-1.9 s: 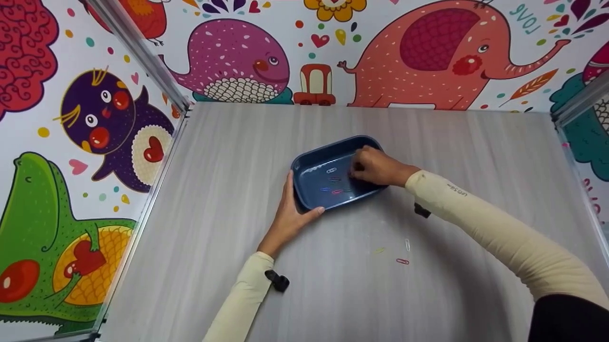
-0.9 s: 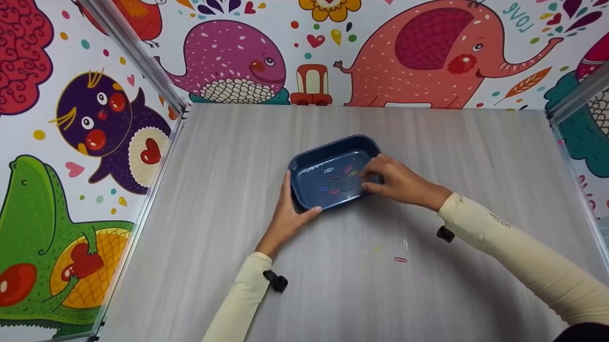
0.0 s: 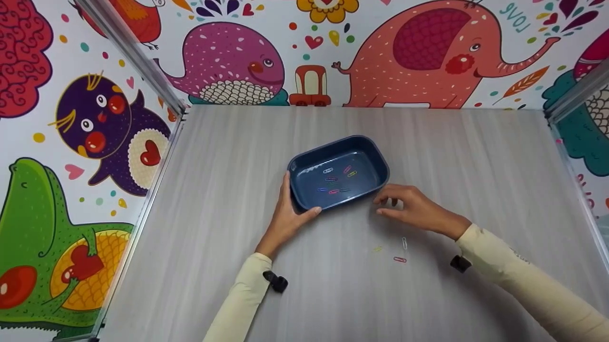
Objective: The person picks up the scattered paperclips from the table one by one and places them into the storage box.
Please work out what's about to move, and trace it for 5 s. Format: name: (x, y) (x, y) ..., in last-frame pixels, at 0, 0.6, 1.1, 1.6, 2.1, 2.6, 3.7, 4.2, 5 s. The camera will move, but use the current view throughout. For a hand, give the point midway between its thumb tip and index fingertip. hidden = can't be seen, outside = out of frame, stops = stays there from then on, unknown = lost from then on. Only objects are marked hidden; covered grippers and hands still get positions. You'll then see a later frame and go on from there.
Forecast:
yellow paperclip: (377, 249) (377, 249) (377, 249) (377, 249) (377, 249) hidden (376, 251) (374, 249) (381, 236)
right hand: (375, 215) (379, 229) (379, 237) (377, 243) (376, 245) (378, 250) (378, 253) (380, 253) (386, 242)

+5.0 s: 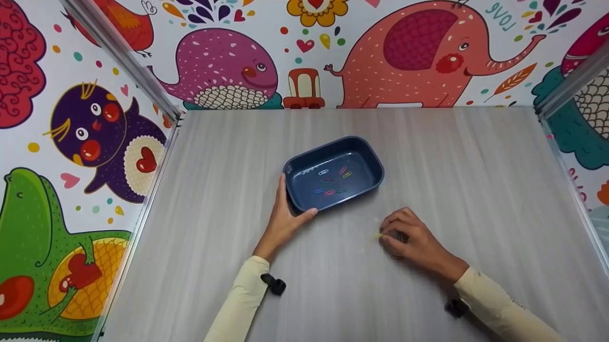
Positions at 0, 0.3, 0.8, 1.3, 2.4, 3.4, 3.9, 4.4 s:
yellow paperclip: (378, 236) (380, 227) (382, 215) (378, 210) (359, 194) (349, 178) (344, 178) (337, 179)
right hand: (382, 241) (387, 234) (387, 222) (382, 216) (363, 200) (354, 184) (347, 183) (341, 181)

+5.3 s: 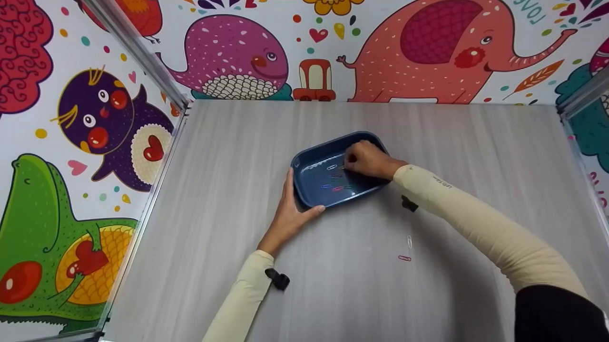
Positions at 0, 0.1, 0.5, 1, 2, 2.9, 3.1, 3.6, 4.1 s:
right hand: (344, 170) (345, 170) (347, 174) (350, 183) (364, 216) (382, 231) (386, 233) (396, 242) (406, 245)

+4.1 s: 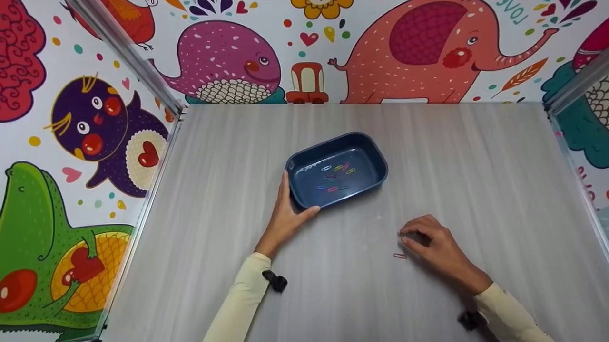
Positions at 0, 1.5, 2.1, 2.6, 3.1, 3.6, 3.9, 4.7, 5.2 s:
red paperclip: (400, 256) (399, 253) (399, 254) (395, 250) (394, 241) (393, 229) (391, 223) (383, 209) (377, 201)
right hand: (401, 242) (404, 261) (404, 261) (402, 257) (401, 249) (401, 238) (398, 230) (389, 215) (382, 207)

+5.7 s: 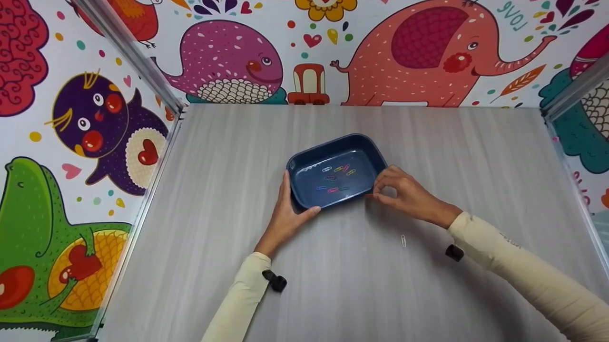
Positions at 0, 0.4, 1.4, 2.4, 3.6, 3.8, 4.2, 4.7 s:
red paperclip: (368, 196) (364, 192) (357, 179) (343, 171) stops
right hand: (374, 202) (368, 198) (360, 182) (344, 171) (341, 166) (341, 168) (350, 177) (368, 184)

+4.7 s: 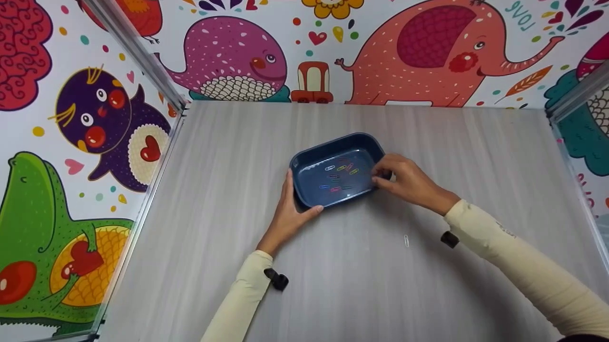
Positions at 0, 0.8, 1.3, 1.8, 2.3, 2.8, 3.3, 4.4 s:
right hand: (372, 184) (396, 195) (400, 205) (400, 213) (399, 218) (400, 221) (400, 228) (404, 241)

